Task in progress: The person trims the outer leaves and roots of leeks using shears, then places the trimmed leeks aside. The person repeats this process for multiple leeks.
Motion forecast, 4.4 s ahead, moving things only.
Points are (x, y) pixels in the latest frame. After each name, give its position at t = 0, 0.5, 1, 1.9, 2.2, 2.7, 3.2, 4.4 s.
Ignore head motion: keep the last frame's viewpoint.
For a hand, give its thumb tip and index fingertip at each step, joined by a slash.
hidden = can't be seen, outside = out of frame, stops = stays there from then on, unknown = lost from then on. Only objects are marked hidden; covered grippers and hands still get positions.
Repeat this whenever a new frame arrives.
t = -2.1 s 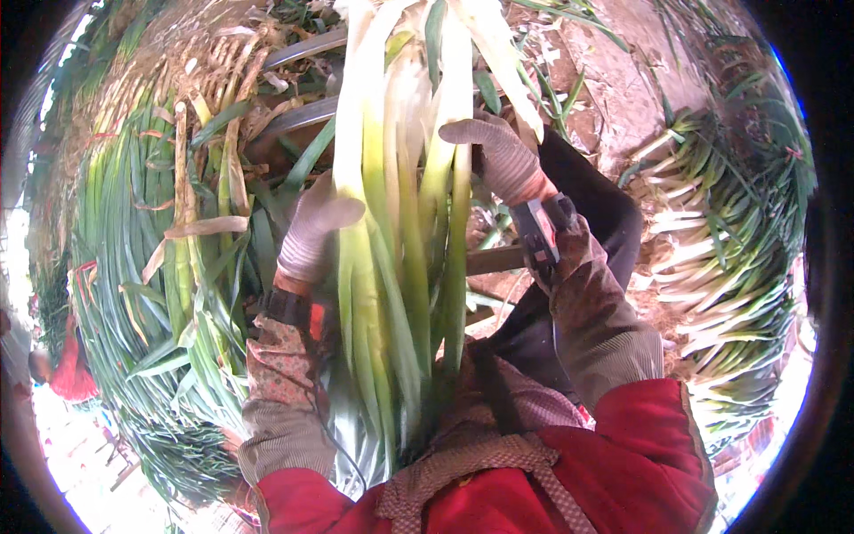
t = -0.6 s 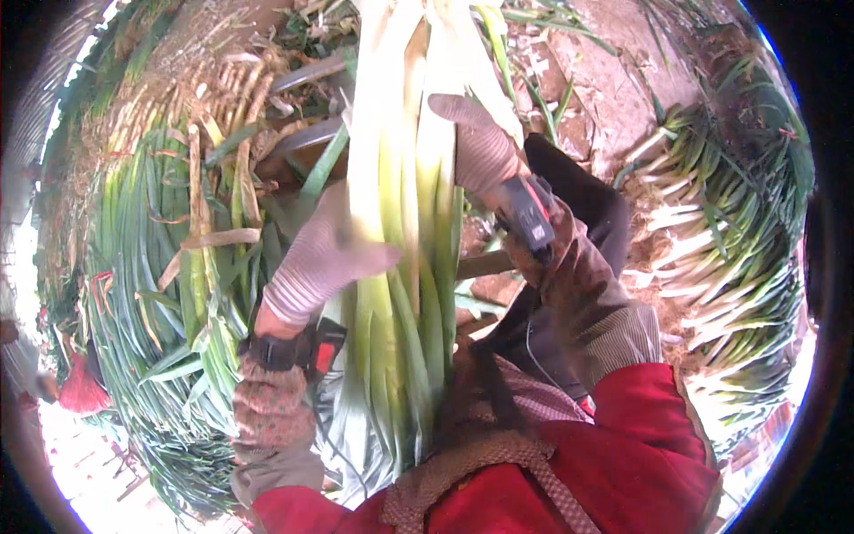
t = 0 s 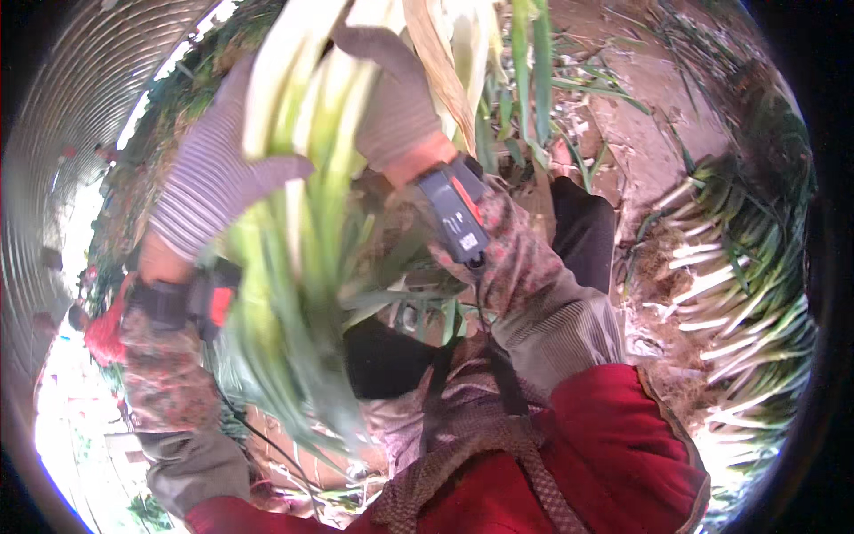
bunch of white-stemmed leeks: (304, 154) (331, 248) (250, 231) (327, 294) (321, 298) (324, 291) (323, 312) (302, 319)
clump of peeled leek skins and leaves: hidden hidden (502, 135) (412, 217) (477, 167) (490, 156) (499, 150) (499, 162)
left hand: (298, 162)/(253, 57) (377, 312)/(277, 246) (283, 254)/(212, 150) (339, 325)/(295, 277) (329, 325)/(289, 274) (341, 331)/(290, 280) (332, 350)/(299, 293) (312, 349)/(281, 297)
right hand: (343, 53)/(330, 39) (318, 233)/(306, 217) (340, 125)/(280, 118) (359, 182)/(351, 161) (427, 206)/(427, 194) (377, 199)/(391, 136) (485, 95)/(489, 85) (453, 122)/(461, 99)

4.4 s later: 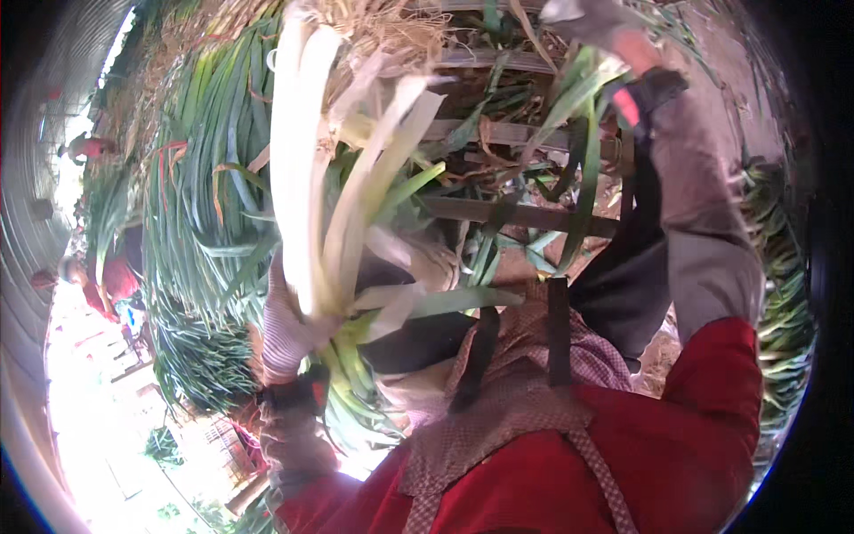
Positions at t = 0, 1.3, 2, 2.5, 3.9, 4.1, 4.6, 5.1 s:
bunch of white-stemmed leeks: (320, 274) (318, 293) (316, 277) (317, 263) (597, 211) (606, 216) (611, 231) (544, 228)
clump of peeled leek skins and leaves: (580, 87) (591, 72) stops
long peeled leek leaf: (387, 167) (379, 167) (404, 114) hidden hidden hidden hidden hidden
left hand: (336, 316)/(289, 242) (346, 320)/(283, 244) (329, 287)/(282, 204) (341, 276)/(282, 202) (622, 258)/(685, 184) (623, 276)/(686, 206) (621, 264)/(682, 204) (622, 363)/(631, 322)
right hand: (540, 26)/(552, 1) (352, 254)/(349, 233) (390, 178)/(379, 173) (681, 11)/outside (774, 235)/(761, 195) (759, 248)/(746, 218) (708, 251)/(744, 194) (695, 260)/(710, 197)

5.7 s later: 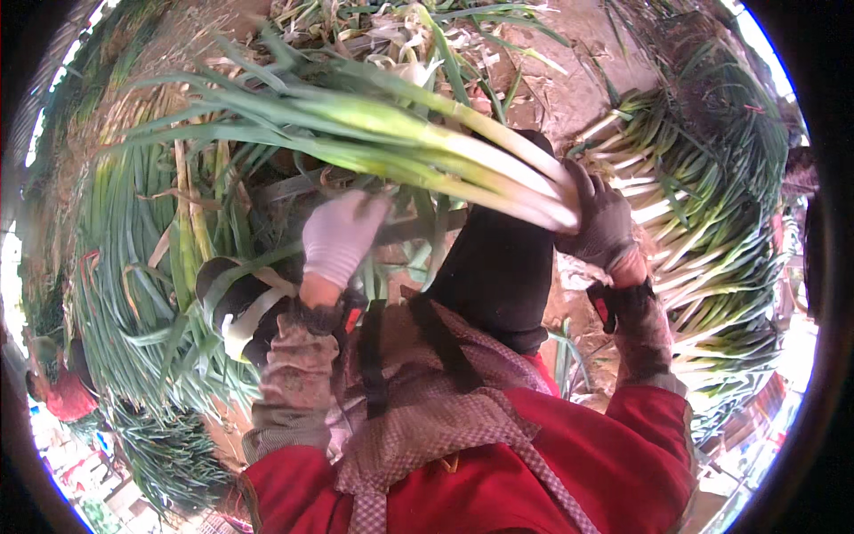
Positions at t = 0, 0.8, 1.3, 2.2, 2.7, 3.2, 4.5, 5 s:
bunch of white-stemmed leeks: (400, 147) (425, 170) (420, 168) (434, 176) (420, 166) stops
single leek with ragged yellow-green neck: (434, 104) (457, 105) (461, 100) (478, 104) (475, 96) (464, 96) (475, 77) (464, 81)
left hand: (377, 199)/(367, 199) (392, 145)/(385, 125) (404, 78)/(388, 63) (478, 130)/(455, 121) (294, 45)/(286, 26) (403, 90)/(402, 60) (306, 68)/(283, 59) (410, 66)/(409, 45)
right hand: (556, 230)/(569, 160) (575, 197)/(576, 187) (575, 196)/(571, 192) (580, 190)/(570, 207) (575, 193)/(566, 204) (574, 193)/(565, 199) (573, 189)/(561, 205) (576, 189)/(566, 208)

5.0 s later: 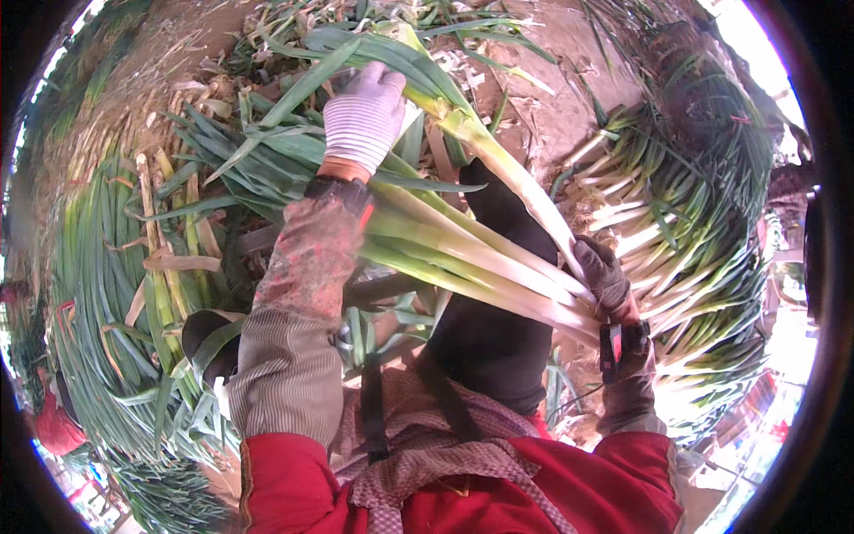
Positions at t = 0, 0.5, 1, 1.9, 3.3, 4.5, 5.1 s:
bunch of white-stemmed leeks: (407, 227) (409, 234) (412, 233) (420, 235) (432, 252) (390, 236) (323, 246)
single leek with ragged yellow-green neck: (460, 123) (453, 129) (453, 139) (458, 126) (413, 124) (408, 101) (408, 101)
left hand: (399, 102)/(398, 78) (405, 117)/(392, 97) (425, 145)/(403, 122) (405, 123)/(380, 87) (450, 153)/(449, 140) (392, 246)/(423, 212) (307, 246)/(359, 208)
right hand: (578, 242)/(565, 258) (576, 242)/(563, 254) (571, 249)/(559, 251) (580, 235)/(565, 252) (522, 208)/(520, 183) (554, 352)/(563, 297) (450, 350)/(461, 287)

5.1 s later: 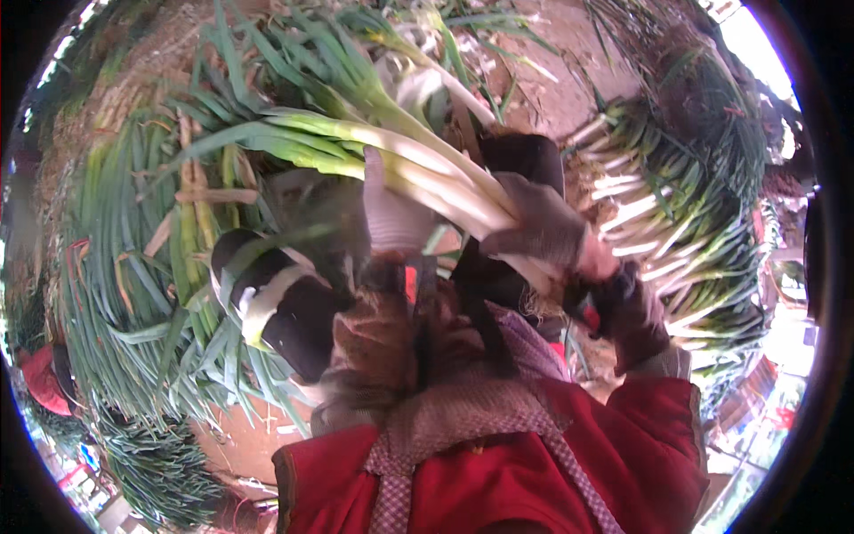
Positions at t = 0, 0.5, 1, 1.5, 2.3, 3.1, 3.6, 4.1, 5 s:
bunch of white-stemmed leeks: (380, 144) (419, 174) (408, 176) (401, 192) (736, 218) (687, 271) (680, 240) (680, 240) hidden
single leek with ragged yellow-green neck: (414, 53) (414, 53) (414, 53) (414, 53) (414, 53) (414, 53) (414, 53) (414, 53) outside
left hand: (364, 147)/(406, 129) (375, 158)/(413, 142) (386, 179)/(420, 165) (396, 179)/(386, 144) (726, 43)/(721, 23) (313, 178)/(308, 173) (340, 196)/(337, 190) (361, 218)/(355, 208) (385, 231)/(376, 212)
right hand: (486, 243)/(491, 195) (537, 228)/(521, 226) (510, 235)/(499, 215) (458, 296)/(446, 254) (717, 276)/(742, 264) (683, 291)/(691, 301) (684, 284)/(691, 281) (554, 135)/(548, 129) (470, 12)/(468, 7)

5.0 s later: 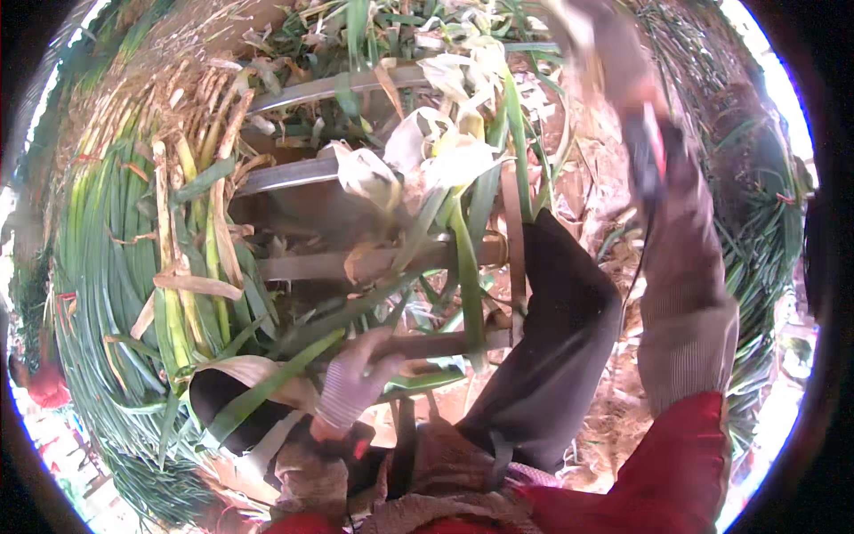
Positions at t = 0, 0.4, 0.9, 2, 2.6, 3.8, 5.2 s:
single leek with ragged yellow-green neck: (560, 27) (468, 4) (364, 1) hidden hidden hidden hidden
bunch of unpeeled leeks with brown skins: (187, 280) (187, 280) (187, 280) (198, 285) (207, 276) (286, 247) (276, 263)
single unpeeled leek: hidden hidden hidden hidden hidden (201, 181) (248, 213)
left hand: (393, 360)/(385, 332) (403, 373)/(388, 338) (407, 382)/(389, 349) (225, 315)/(176, 302) (214, 277)/(182, 266) (229, 218)/(201, 209) (259, 283)/(219, 241)
right hand: (555, 70)/(552, 59) (458, 172)/(475, 158) (462, 171)/(467, 169) (271, 267)/(271, 249) (259, 251)/(259, 224) (371, 264)/(372, 241) (367, 261)/(369, 238)

